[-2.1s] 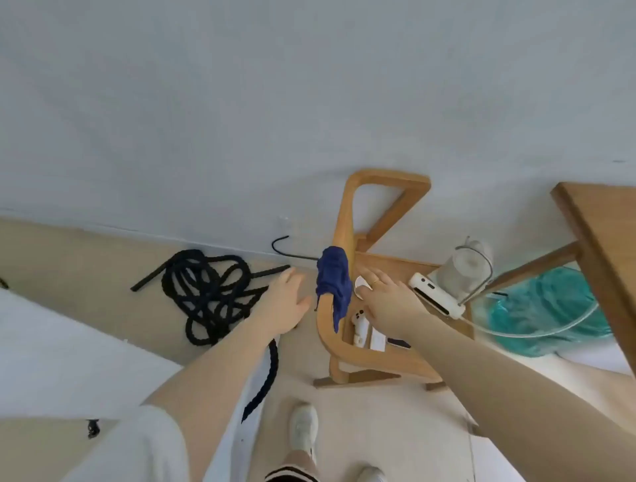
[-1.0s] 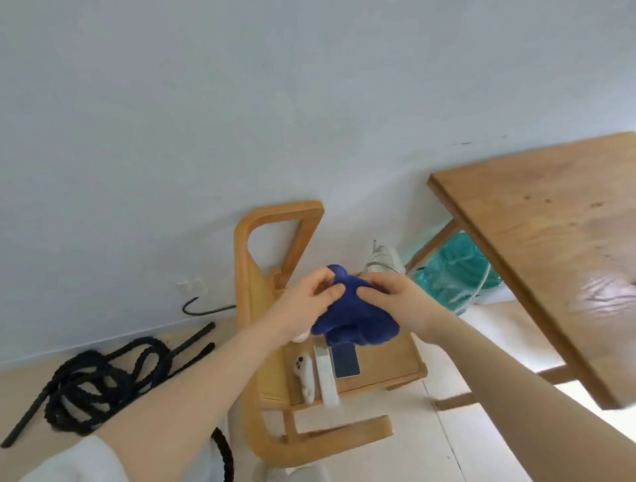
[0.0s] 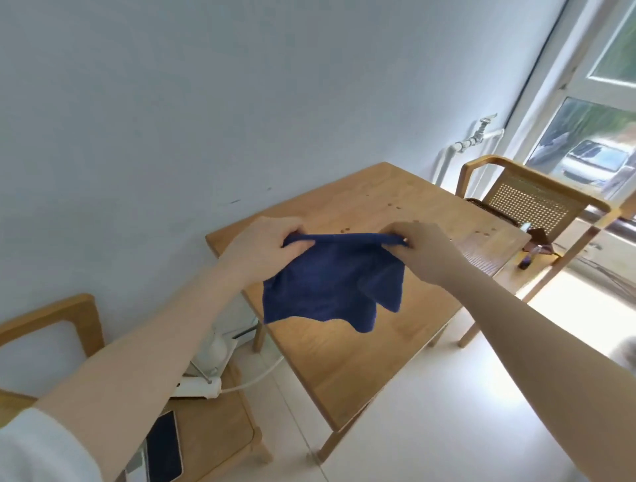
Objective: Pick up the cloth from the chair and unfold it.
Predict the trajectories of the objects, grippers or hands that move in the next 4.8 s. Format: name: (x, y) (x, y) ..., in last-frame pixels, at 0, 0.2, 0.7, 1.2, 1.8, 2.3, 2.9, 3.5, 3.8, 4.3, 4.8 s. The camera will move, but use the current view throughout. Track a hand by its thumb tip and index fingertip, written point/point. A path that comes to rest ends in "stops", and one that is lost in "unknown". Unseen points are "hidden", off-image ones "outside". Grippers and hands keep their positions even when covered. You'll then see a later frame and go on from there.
dark blue cloth: (334, 276) (347, 235) (365, 207) (368, 225) (325, 222) (313, 220) (326, 226) (326, 226) (286, 213) (289, 272) (275, 284)
left hand: (304, 239)/(304, 243) (311, 201)/(321, 195) (380, 202)/(368, 193) (361, 201)/(357, 193) (319, 206)/(316, 214) (308, 193)/(307, 186) (317, 204)/(315, 210) (327, 213)/(313, 225) (263, 201)/(262, 196) (272, 274)/(269, 268) (244, 278)/(236, 266)
right hand: (389, 240)/(380, 243) (381, 201)/(372, 203) (376, 184)/(361, 174) (353, 170)/(356, 172) (327, 166)/(323, 167) (307, 170)/(307, 169) (317, 165)/(318, 165) (317, 168)/(320, 168) (304, 165)/(296, 162) (307, 246)/(305, 253) (282, 313)/(255, 299)

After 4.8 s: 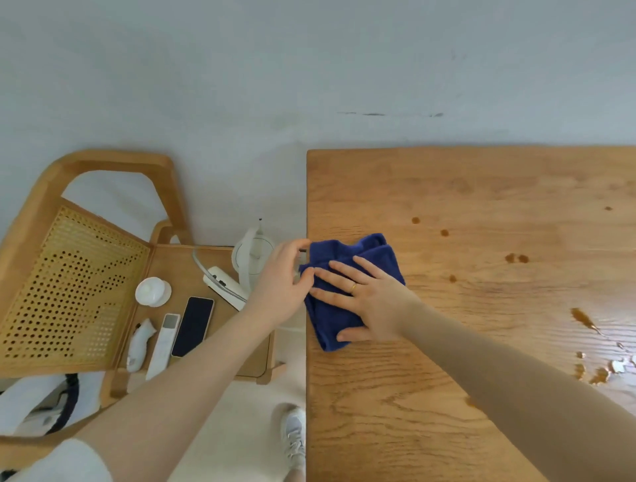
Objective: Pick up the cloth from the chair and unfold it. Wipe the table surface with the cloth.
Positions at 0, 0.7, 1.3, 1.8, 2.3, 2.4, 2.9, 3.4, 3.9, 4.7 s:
dark blue cloth: (351, 288) (359, 186) (379, 197) (377, 199) (393, 182) (398, 206) (419, 173) (435, 170) (438, 169) (467, 201)
left hand: (312, 262)/(313, 234) (364, 262)/(315, 199) (370, 281)/(322, 210) (370, 281)/(322, 210) (371, 282)/(323, 211) (372, 279)/(323, 209) (391, 268)/(359, 212) (442, 273)/(379, 215) stops
right hand: (337, 335)/(316, 288) (334, 217)/(320, 185) (357, 229)/(342, 191) (347, 225)/(344, 188) (359, 201)/(364, 167) (371, 231)/(367, 192) (390, 198)/(387, 164) (407, 192)/(404, 157) (408, 188)/(408, 154) (437, 225)/(435, 189)

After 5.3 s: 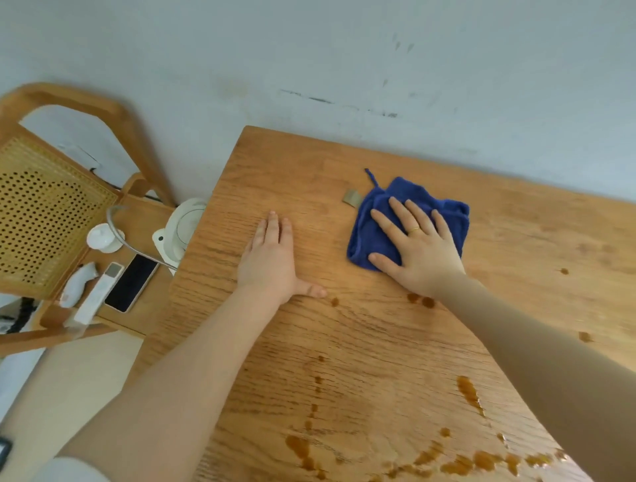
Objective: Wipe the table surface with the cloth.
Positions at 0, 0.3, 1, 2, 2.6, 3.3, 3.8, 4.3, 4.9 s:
dark blue cloth: (407, 225) (429, 181) (468, 203) (487, 199) (499, 200) (532, 246) (554, 218) (578, 223) (599, 235)
left hand: (331, 294)/(284, 210) (334, 293)/(326, 217) (411, 320)/(376, 228) (410, 316)/(376, 225) (411, 318)/(379, 225) (455, 321)/(412, 225) (544, 312)/(472, 241) (532, 323)/(468, 244) (534, 321)/(485, 236)
right hand: (370, 252)/(375, 208) (391, 195)/(400, 161) (426, 217)/(437, 179) (444, 213)/(455, 178) (454, 206)/(469, 174) (493, 272)/(490, 225) (511, 233)/(519, 195) (535, 239)/(539, 200) (554, 250)/(560, 210)

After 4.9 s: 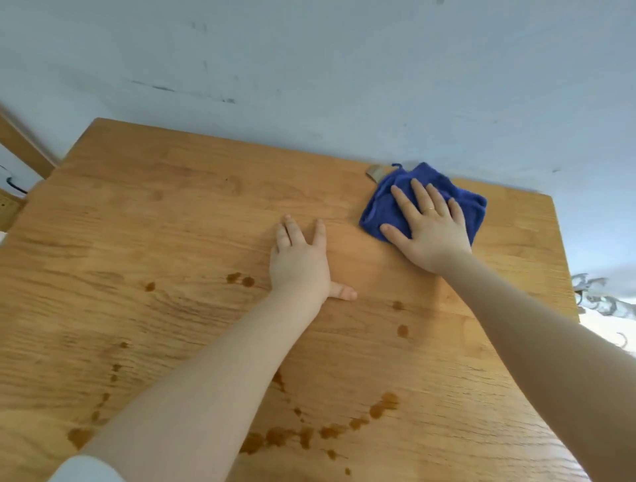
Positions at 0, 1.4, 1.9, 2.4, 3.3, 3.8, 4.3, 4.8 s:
dark blue cloth: (422, 206) (451, 237) (512, 256) (536, 253) (537, 276) (536, 287) (516, 286) (497, 290)
left hand: (358, 292)/(317, 212) (359, 289)/(319, 205) (471, 299)/(435, 239) (481, 332)/(426, 250) (478, 334)/(426, 252) (473, 329)/(422, 266) (440, 393)/(382, 286) (437, 389)/(384, 287)
right hand: (382, 223)/(394, 186) (415, 262)/(412, 217) (486, 293)/(463, 243) (519, 286)/(501, 240) (516, 303)/(507, 255) (507, 317)/(510, 266) (467, 312)/(471, 261) (463, 308)/(453, 270)

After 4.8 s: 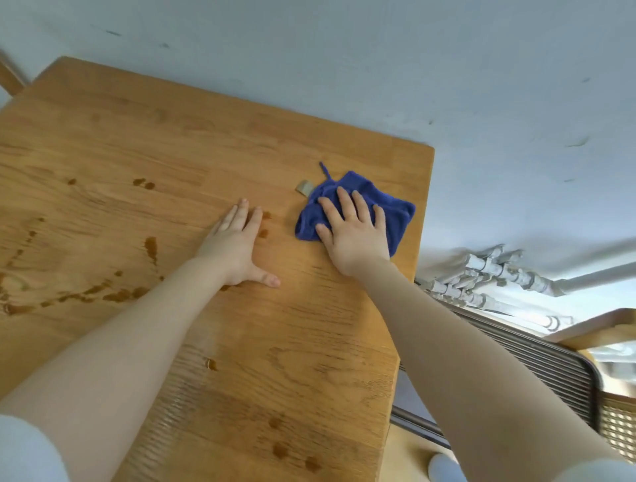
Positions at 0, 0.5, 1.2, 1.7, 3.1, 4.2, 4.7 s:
dark blue cloth: (355, 213) (344, 211) (309, 204) (294, 185) (250, 197) (186, 185) (190, 167)
left hand: (284, 283)/(259, 201) (284, 281)/(258, 197) (205, 267)/(196, 193) (196, 260)/(189, 186) (195, 260)/(188, 186) (102, 235)/(97, 163) (101, 234)/(78, 158)
right hand: (319, 222)/(323, 195) (308, 222)/(313, 194) (268, 209)/(285, 181) (257, 192)/(268, 168) (209, 213)/(220, 182) (150, 200)/(163, 168) (159, 178)/(172, 151)

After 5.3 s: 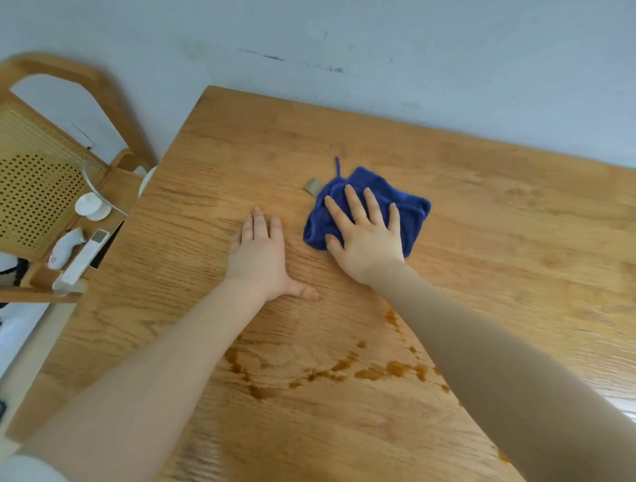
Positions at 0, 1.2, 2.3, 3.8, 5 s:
dark blue cloth: (367, 212) (341, 239) (273, 236) (246, 158) (153, 211)
left hand: (321, 296)/(273, 208) (308, 285)/(270, 207) (204, 288)/(186, 195) (189, 251)/(183, 187) (78, 225)/(93, 198)
right hand: (327, 233)/(329, 194) (299, 269)/(301, 224) (234, 258)/(242, 218) (206, 175)/(217, 144) (115, 231)/(129, 198)

